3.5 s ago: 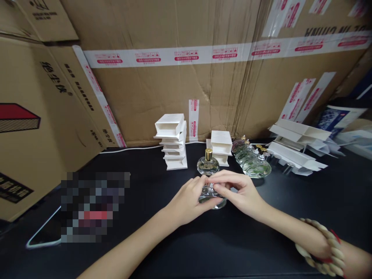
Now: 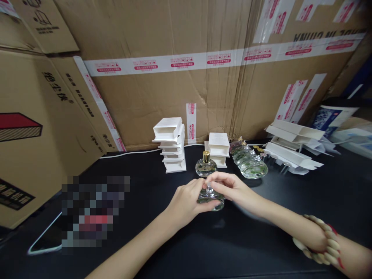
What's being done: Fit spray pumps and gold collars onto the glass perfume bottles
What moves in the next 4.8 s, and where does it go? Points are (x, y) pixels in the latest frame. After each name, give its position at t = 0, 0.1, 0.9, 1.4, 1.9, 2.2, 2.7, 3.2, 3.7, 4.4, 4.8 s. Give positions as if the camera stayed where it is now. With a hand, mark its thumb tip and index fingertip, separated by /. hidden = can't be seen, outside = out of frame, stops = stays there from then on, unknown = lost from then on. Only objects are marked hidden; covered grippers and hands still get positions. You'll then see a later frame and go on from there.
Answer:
green glass perfume bottle: (210, 199) (211, 199) (210, 199) (210, 199) (210, 199) (210, 199) (210, 199) (210, 199) (205, 193) (203, 187) (204, 188)
silver spray pump: (209, 187) (209, 187) (209, 186) (209, 186) (209, 186) (209, 186) (209, 187) (209, 186) (203, 180) (201, 175) (202, 175)
left hand: (218, 203)/(207, 191) (218, 204)/(207, 191) (218, 202)/(207, 190) (218, 202)/(208, 189) (217, 202)/(209, 189) (217, 203)/(208, 191) (217, 203)/(207, 191) (216, 203)/(208, 189) (210, 194)/(203, 184) (207, 191)/(201, 182) (206, 181)/(201, 176)
right hand: (209, 186)/(206, 188) (210, 185)/(206, 187) (210, 185)/(206, 187) (210, 183)/(205, 187) (210, 185)/(205, 187) (210, 184)/(204, 187) (209, 183)/(206, 188) (209, 182)/(203, 185) (213, 175)/(205, 176) (260, 148)/(256, 146) (262, 155)/(258, 151)

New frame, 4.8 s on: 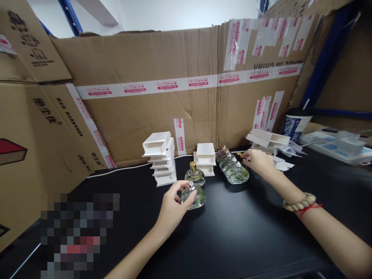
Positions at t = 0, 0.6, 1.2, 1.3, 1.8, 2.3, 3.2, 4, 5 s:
green glass perfume bottle: (194, 198) (193, 197) (193, 198) (193, 198) (193, 197) (194, 197) (194, 197) (202, 199) (202, 199)
silver spray pump: (191, 185) (192, 186) (191, 184) (191, 185) (192, 184) (192, 185) (193, 185) (201, 187) (200, 186)
shiny metal collar cap: hidden hidden hidden hidden hidden (207, 171) (205, 185) (206, 173) (207, 176)
left hand: (194, 191)/(191, 187) (194, 191)/(192, 188) (191, 188)/(192, 183) (191, 188)/(192, 183) (192, 189)/(192, 183) (192, 188)/(192, 184) (196, 192)/(192, 185) (202, 200)/(202, 188) (202, 210)/(207, 192)
right hand: (245, 162)/(242, 158) (246, 163)/(243, 160) (245, 163)/(243, 161) (245, 163)/(242, 161) (244, 158)/(241, 156) (213, 172)/(208, 166) (206, 189)/(205, 185) (211, 176)/(206, 166) (212, 180)/(208, 170)

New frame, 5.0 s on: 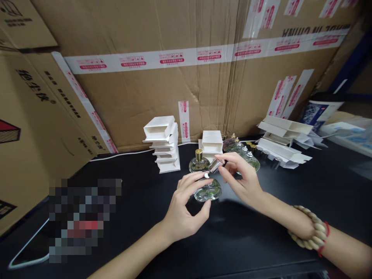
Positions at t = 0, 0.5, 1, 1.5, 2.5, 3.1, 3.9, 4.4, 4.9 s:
green glass perfume bottle: (208, 190) (207, 190) (206, 191) (207, 190) (206, 190) (203, 177) (202, 174) stops
shiny metal collar cap: (214, 165) (209, 172) (206, 177) (207, 179) (208, 179) (203, 165) (203, 164) (203, 165) (201, 163)
left hand: (207, 200)/(214, 183) (206, 202)/(213, 185) (202, 193)/(201, 175) (203, 193)/(202, 177) (203, 194)/(206, 179) (194, 184)/(192, 166) (192, 180)/(193, 168) (191, 179)/(192, 166) (190, 177)/(192, 167)
right hand: (220, 170)/(216, 159) (216, 175)/(208, 165) (211, 181)/(204, 173) (210, 184)/(204, 175) (208, 187)/(203, 173) (209, 183)/(207, 153) (209, 181)/(204, 161) (211, 179)/(202, 164) (208, 178)/(202, 160)

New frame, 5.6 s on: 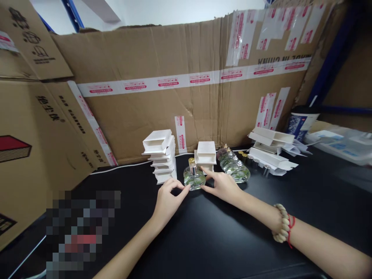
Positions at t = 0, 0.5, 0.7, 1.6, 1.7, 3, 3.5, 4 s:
green glass perfume bottle: (239, 174) (239, 174) (236, 174) (230, 177) (227, 181) (204, 197) stops
left hand: (187, 185)/(184, 192) (194, 191)/(200, 186) (196, 193)/(202, 185) (192, 187)/(185, 196) (184, 181)/(182, 194) (182, 183)/(183, 192) (177, 181)/(177, 189) (177, 179)/(177, 187)
right hand: (203, 187)/(199, 171) (224, 159)/(222, 158) (227, 155)/(229, 160) (218, 163)/(216, 163) (215, 165)/(213, 164) (204, 191)/(196, 187) (207, 180)/(207, 179) (224, 157)/(229, 143)

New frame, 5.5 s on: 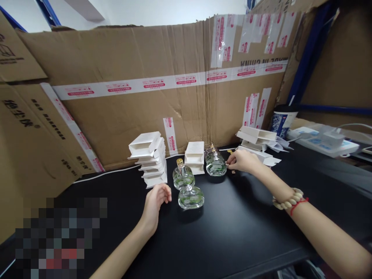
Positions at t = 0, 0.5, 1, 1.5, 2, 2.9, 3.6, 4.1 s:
silver spray pump: hidden hidden hidden (226, 146) (194, 176) (189, 188) stops
left hand: (166, 185)/(167, 194) (168, 185)/(168, 195) (167, 186)/(168, 195) (167, 187)/(170, 193) (184, 197)/(187, 190) (188, 198)/(189, 191) stops
right hand: (230, 167)/(228, 165) (232, 167)/(227, 165) (233, 167)/(228, 165) (224, 149)/(222, 145) (194, 177)/(192, 175) (190, 190)/(187, 186) (191, 193)/(183, 186) (190, 191)/(182, 186)

